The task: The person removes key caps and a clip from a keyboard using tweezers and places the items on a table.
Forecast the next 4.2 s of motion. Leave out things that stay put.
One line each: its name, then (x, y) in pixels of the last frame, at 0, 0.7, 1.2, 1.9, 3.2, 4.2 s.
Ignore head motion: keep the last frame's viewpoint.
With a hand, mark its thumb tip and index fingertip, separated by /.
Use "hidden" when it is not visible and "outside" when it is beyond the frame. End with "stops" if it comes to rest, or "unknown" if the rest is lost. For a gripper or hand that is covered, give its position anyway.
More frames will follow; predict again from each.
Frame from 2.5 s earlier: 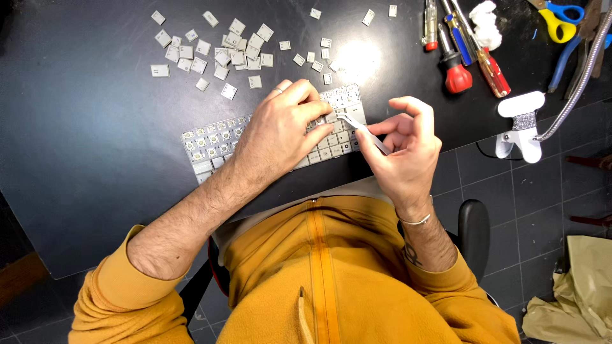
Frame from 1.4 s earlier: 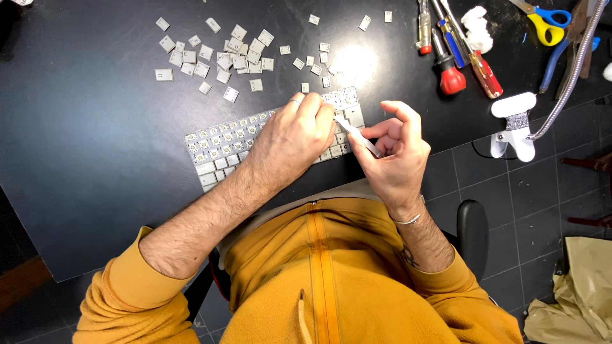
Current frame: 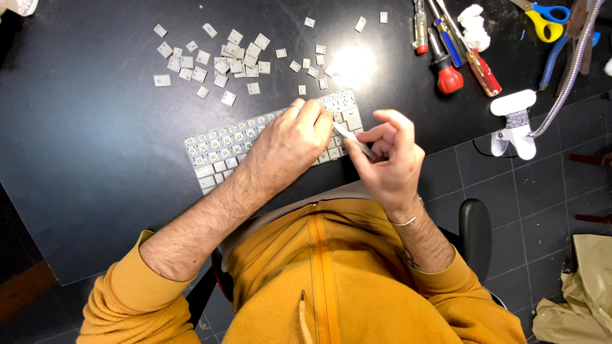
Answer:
curved metal tweezers: (356, 142) (353, 137) (357, 131) (368, 125) (372, 123) (372, 133)
left hand: (324, 123)/(317, 122) (333, 124)/(324, 118) (332, 121)/(324, 118) (293, 88)/(295, 83) (253, 65)/(264, 43) (331, 137)/(344, 85)
right hand: (350, 140)/(376, 116) (350, 134)/(371, 111) (353, 131)/(376, 105) (366, 125)/(399, 97) (372, 121)/(402, 101) (371, 132)/(396, 112)

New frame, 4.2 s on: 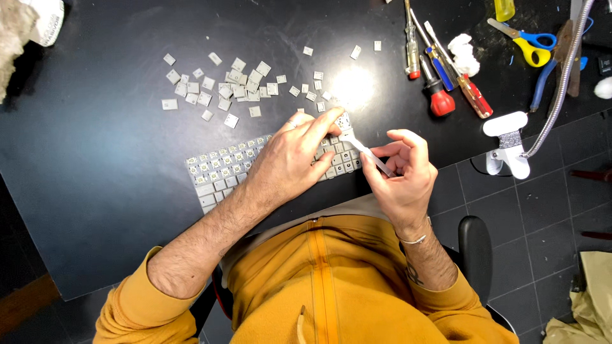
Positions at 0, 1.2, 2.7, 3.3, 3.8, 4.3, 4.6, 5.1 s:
left hand: (329, 157)/(341, 110) (329, 155)/(342, 107) (337, 140)/(340, 117) (336, 142)/(339, 124) stops
right hand: (367, 153)/(391, 134) (364, 152)/(390, 130) (355, 155)/(381, 129) (355, 155)/(376, 129) (364, 153)/(395, 122) (364, 154)/(394, 126) (361, 156)/(393, 124) (356, 155)/(381, 129)

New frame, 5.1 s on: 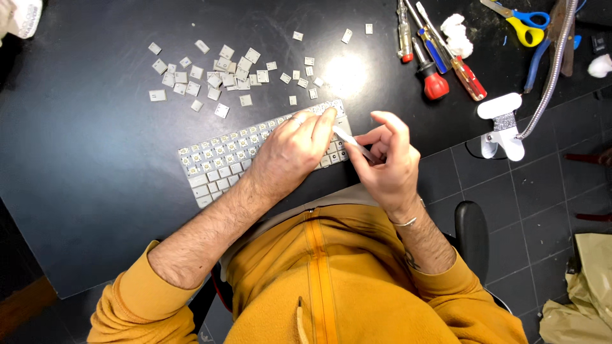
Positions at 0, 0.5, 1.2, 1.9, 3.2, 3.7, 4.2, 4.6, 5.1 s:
curved metal tweezers: (357, 145) (357, 143) (353, 139) (361, 137) (357, 137) (366, 131) (361, 134) stops
small grey keycap: hidden hidden hidden hidden (323, 125) (280, 95) hidden hidden hidden
left hand: (331, 127)/(332, 111) (332, 129)/(329, 103) (331, 130)/(328, 90) (327, 132)/(329, 92) (318, 127)/(317, 79) (274, 96)/(266, 60) (294, 108)/(294, 89) (337, 160)/(321, 126) (332, 158)/(322, 127)
right hand: (350, 142)/(374, 114) (352, 139)/(382, 109) (350, 138)/(374, 112) (355, 135)/(380, 104) (351, 135)/(372, 109) (363, 129)/(392, 102) (356, 133)/(386, 105) stops

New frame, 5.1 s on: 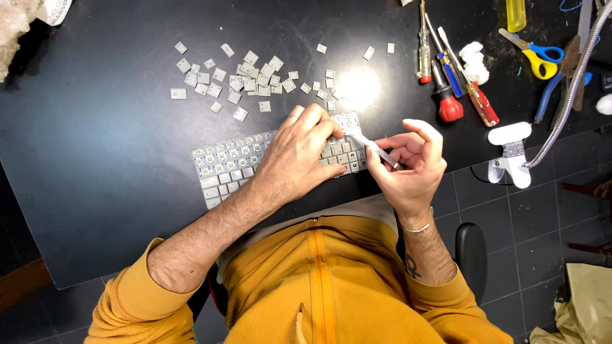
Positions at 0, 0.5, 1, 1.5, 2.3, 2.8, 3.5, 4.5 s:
curved metal tweezers: (377, 149) (375, 150) (373, 151) (375, 150) (396, 156) (390, 161) (386, 166) (392, 162)
left hand: (345, 169)/(338, 137) (342, 169)/(335, 132) (341, 169)/(337, 120) (343, 168)/(338, 119) (360, 156)/(376, 119) (362, 155)/(383, 117) (363, 144)/(383, 117) (364, 146)/(381, 114)
right hand: (372, 146)/(407, 121) (371, 146)/(403, 124) (367, 146)/(403, 126) (371, 146)/(409, 123) (392, 152)/(431, 127) (385, 157)/(421, 129) (377, 161)/(400, 145) (389, 161)/(421, 136)

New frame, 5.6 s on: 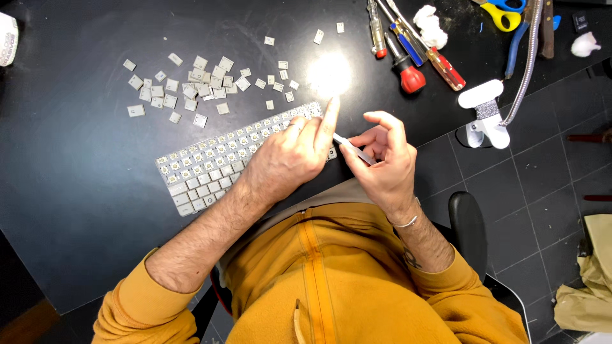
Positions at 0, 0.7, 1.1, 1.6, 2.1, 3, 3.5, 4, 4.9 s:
curved metal tweezers: (352, 148) (353, 146) (350, 152) (352, 146) (361, 142) (355, 136) (349, 132) (356, 121) (348, 138)
large grey Enter keycap: (321, 130) (321, 130) (321, 130) (321, 130) (321, 130) (322, 119) (316, 115) (311, 110) (295, 137)
left hand: (327, 134)/(336, 103) (320, 133)/(335, 103) (323, 137)/(339, 109) (323, 136)/(334, 104) (321, 135)/(324, 98) (315, 120)/(323, 104) (314, 120)/(318, 101) (305, 113)/(311, 102) (300, 136)/(302, 132)
right hand: (345, 145)/(367, 117) (351, 146)/(373, 115) (340, 149)/(357, 127) (350, 146)/(369, 115) (358, 143)/(379, 115) (353, 137)/(373, 106) (349, 133)/(370, 103) (353, 122)/(355, 117) (347, 139)/(342, 131)

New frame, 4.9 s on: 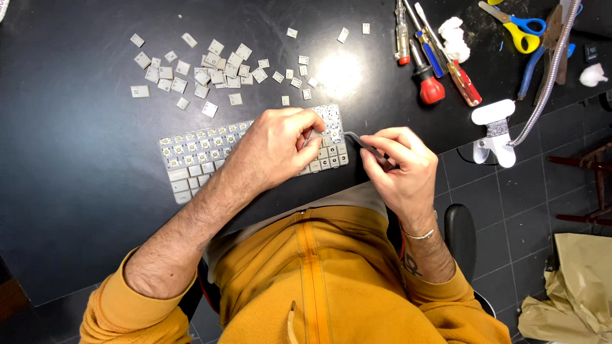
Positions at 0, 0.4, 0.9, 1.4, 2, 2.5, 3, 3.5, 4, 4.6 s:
curved metal tweezers: (366, 145) (366, 146) (366, 145) (372, 139) (351, 141) (366, 112) (362, 109) stops
large grey Enter keycap: (311, 138) (312, 136) (312, 136) (317, 114) (314, 123) (313, 117) (321, 119) (326, 115) (327, 119) (326, 122)
thin metal wire clip: (340, 132) (342, 133) (345, 134) (351, 131) (329, 127) (331, 125) (334, 122) (350, 121) (341, 127) (337, 128)
left hand: (317, 138)/(319, 133) (318, 137)/(317, 135) (319, 138)/(315, 136) (312, 126)/(320, 119) (317, 126)/(322, 121) (321, 123)/(322, 118) (331, 131)/(332, 113) (320, 120)/(325, 98) (317, 122)/(327, 100) (315, 122)/(328, 105)
right hand: (365, 146)/(361, 137) (362, 148)/(359, 136) (360, 147)/(360, 135) (369, 144)/(369, 132) (349, 145)/(351, 134) (361, 109)/(362, 103) (348, 127)/(354, 115) (349, 134)/(351, 127) (347, 134)/(351, 124) (344, 133)/(345, 130)

